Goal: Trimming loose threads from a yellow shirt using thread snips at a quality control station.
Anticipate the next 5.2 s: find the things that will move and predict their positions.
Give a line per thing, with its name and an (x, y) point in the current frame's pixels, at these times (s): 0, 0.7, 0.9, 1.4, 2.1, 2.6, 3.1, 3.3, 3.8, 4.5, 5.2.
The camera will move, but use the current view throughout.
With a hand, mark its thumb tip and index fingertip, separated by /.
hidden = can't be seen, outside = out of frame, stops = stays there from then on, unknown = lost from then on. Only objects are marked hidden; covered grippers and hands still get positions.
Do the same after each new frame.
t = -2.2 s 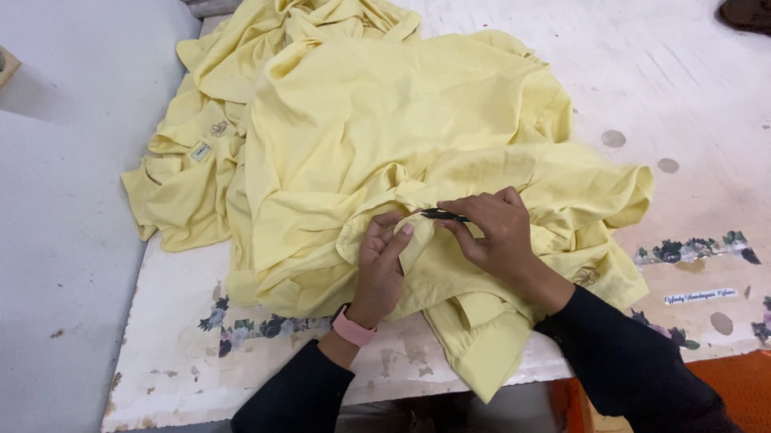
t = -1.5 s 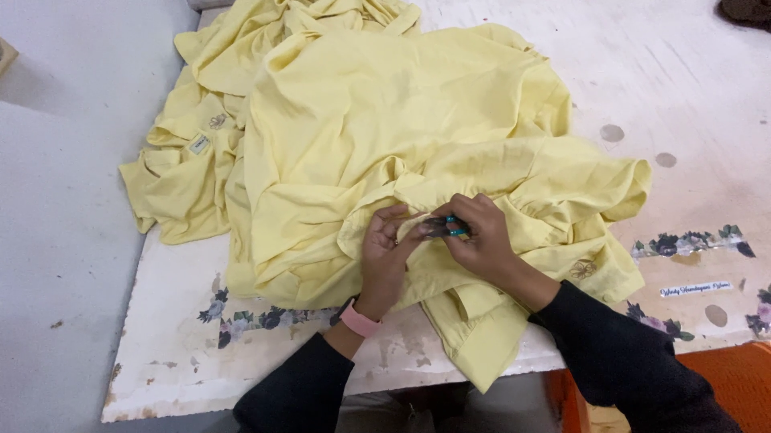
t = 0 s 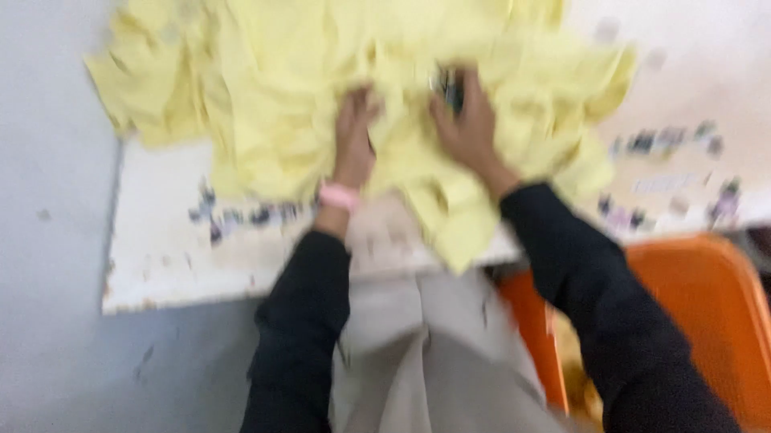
yellow shirt: (404, 78) (404, 64) (402, 67) (399, 67) (401, 59) (402, 58) (404, 59) (404, 61) stops
black and teal thread snips: (451, 88) (429, 98) (428, 101) (424, 103) (426, 98) (432, 92) (456, 86) (433, 110) (437, 83) (426, 91) (418, 98)
left hand: (381, 111)/(370, 92) (384, 100)/(378, 99) (382, 100)/(376, 100) (383, 99)/(377, 100) (395, 105)/(383, 103) (399, 106)/(385, 102) (406, 114)/(391, 114) (411, 124)/(399, 121) (396, 105)/(388, 104) (391, 107)/(392, 101) (378, 113)/(363, 87)
right hand: (435, 104)/(449, 84) (415, 108)/(421, 85) (417, 108)/(421, 86) (416, 108)/(418, 88) (417, 105)/(418, 81) (425, 95)/(426, 80) (426, 94)/(432, 70) (416, 113)/(419, 97) (426, 93)/(432, 67) (422, 93)/(422, 78) (416, 103)/(415, 84)

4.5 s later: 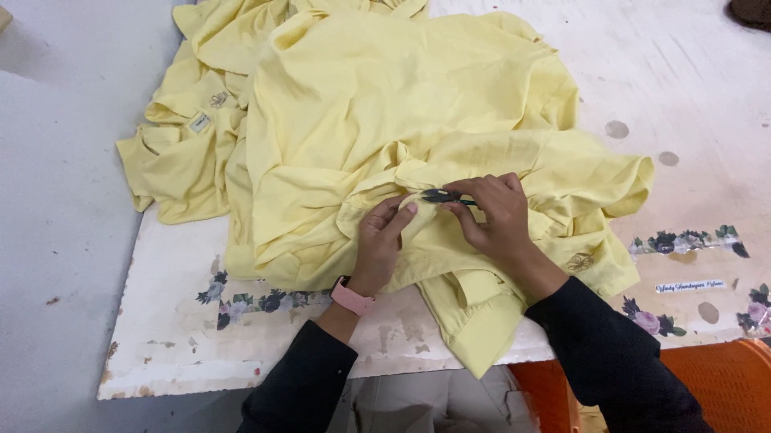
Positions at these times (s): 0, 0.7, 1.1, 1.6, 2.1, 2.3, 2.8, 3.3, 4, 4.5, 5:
black and teal thread snips: (448, 197) (440, 204) (445, 199) (445, 201) (438, 238) (448, 256) (464, 222) (476, 222) (470, 221) stops
left hand: (411, 205)/(411, 197) (397, 208)/(381, 179) (398, 208)/(384, 180) (398, 210)/(386, 184) (396, 209)/(385, 184) (380, 198)/(385, 179) (416, 209)/(403, 189) (416, 223)/(394, 192) (305, 172)/(278, 168) (329, 187)/(341, 189) (356, 216)/(317, 189)
right hand: (444, 198)/(444, 186) (437, 207)/(437, 192) (441, 203)/(441, 186) (441, 204)/(441, 188) (436, 226)/(431, 215) (440, 238)/(433, 237) (441, 209)/(442, 203) (442, 201)/(441, 204) (440, 212)/(446, 211) (443, 212)/(444, 202) (443, 212)/(446, 185)

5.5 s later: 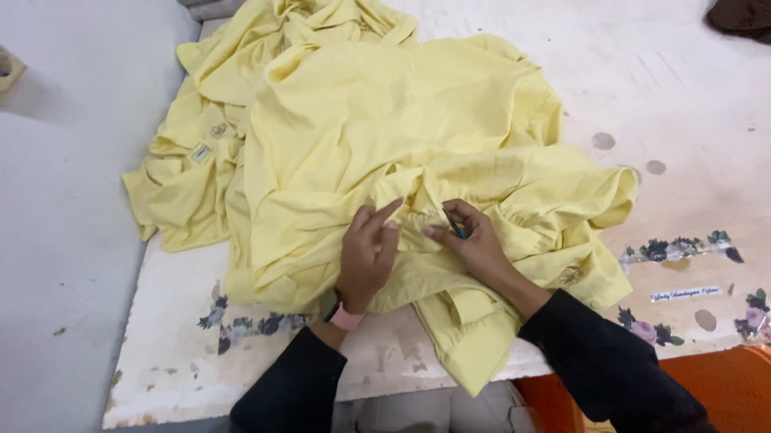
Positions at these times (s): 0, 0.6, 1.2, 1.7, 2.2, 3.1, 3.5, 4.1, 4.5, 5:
yellow shirt: (416, 178) (409, 177) (409, 178) (411, 178) (421, 189) (411, 207) (434, 199) (432, 205) (421, 215) (422, 199)
black and teal thread snips: (457, 225) (449, 239) (427, 261) (424, 262) (427, 306) (608, 280) (672, 270) (598, 305) stops
left hand: (388, 221)/(400, 198) (403, 233)/(401, 215) (406, 246)/(385, 227) (418, 247)/(411, 226) (393, 287)/(409, 282) (299, 350)/(305, 341) (338, 334)/(334, 297) (213, 335)/(196, 312) (294, 305)/(311, 305) (312, 297)/(319, 292)
right hand: (428, 231)/(438, 214) (421, 230)/(422, 223) (418, 242)/(409, 238) (435, 242)/(416, 232) (438, 271)/(426, 259) unknown

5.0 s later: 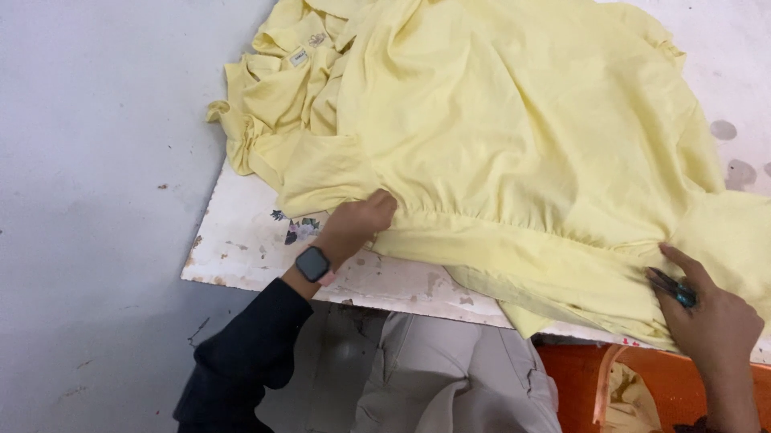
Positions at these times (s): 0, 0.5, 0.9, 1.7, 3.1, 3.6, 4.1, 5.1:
yellow shirt: (512, 144) (516, 148) (511, 149) (510, 160) (472, 167) (472, 171) (474, 169) (491, 163)
black and teal thread snips: (673, 289) (675, 289) (674, 290) (674, 291) (374, 226) (393, 237) (385, 260) (454, 269)
left hand: (383, 213)/(390, 210) (364, 207)/(375, 201) (365, 208)/(382, 211) (362, 211)/(358, 209) (347, 269)/(346, 268) (341, 287)/(331, 277) (354, 259)/(358, 259) (331, 221)/(312, 203)
right hand: (656, 286)/(671, 249) (652, 282)/(667, 248) (661, 290)/(669, 250) (660, 289)/(669, 250) (382, 228)/(382, 224) (393, 240)/(398, 229) (391, 268)/(389, 252) (443, 274)/(458, 244)

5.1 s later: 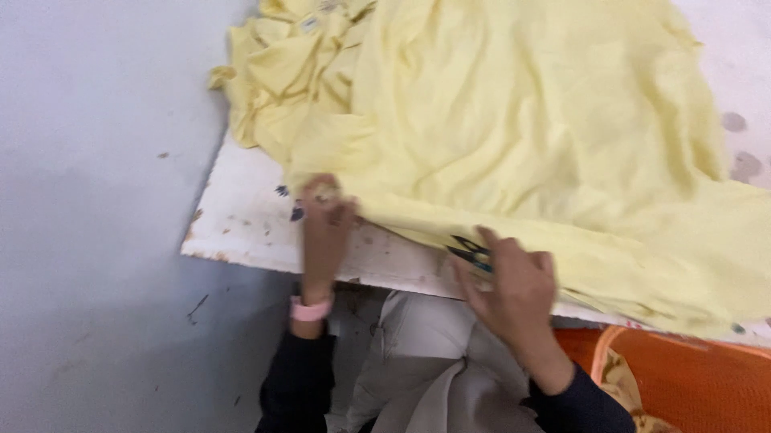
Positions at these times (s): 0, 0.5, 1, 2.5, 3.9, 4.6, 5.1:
yellow shirt: (518, 144) (490, 163) (495, 155) (481, 154) (493, 155) stops
black and teal thread snips: (472, 253) (528, 324) (479, 298) (481, 258) (480, 262) (469, 225) (486, 230)
left hand: (343, 199)/(324, 180) (296, 200)/(270, 176) (444, 218)/(441, 218) (440, 228)/(441, 228) (440, 217)/(437, 216) (445, 210)/(443, 208) (391, 215)/(384, 216)
right hand: (460, 257)/(478, 227) (523, 325)/(522, 287) (461, 293)/(461, 270) (463, 259)/(475, 251) (464, 264)/(478, 253) (461, 227)/(477, 230) (477, 231)/(496, 233)

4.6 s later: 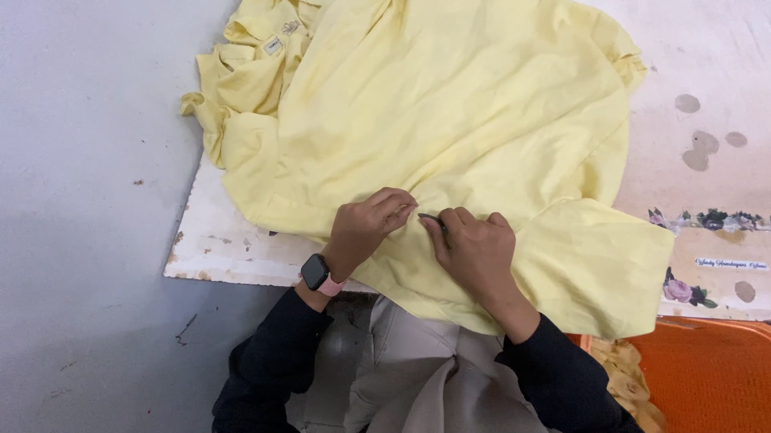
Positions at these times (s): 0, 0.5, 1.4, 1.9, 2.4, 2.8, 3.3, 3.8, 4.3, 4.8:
yellow shirt: (448, 150) (447, 153) (447, 158) (452, 156) (431, 147) (471, 120) (469, 111) (452, 132) (426, 130) (401, 119)
black and teal thread snips: (435, 221) (452, 225) (697, 247) (675, 173) outside (753, 254) (764, 258) (767, 233) (559, 79) (517, 101)
left hand: (411, 209)/(410, 208) (361, 218)/(355, 220) (582, 324)/(594, 291) (575, 318)/(623, 281) (388, 164)/(395, 134) (502, 214)/(507, 190) (421, 40)/outside (465, 78)/(452, 24) (402, 43)/(386, 35) (470, 115)/(472, 125)
right hand: (427, 224)/(444, 226) (444, 227)/(462, 227) (657, 230)/(660, 219) (625, 181)/(626, 168) outside (742, 257)/(748, 225) (755, 263)/(756, 231) (725, 217)/(737, 196) (508, 81)/(521, 61) (489, 110)/(483, 96)

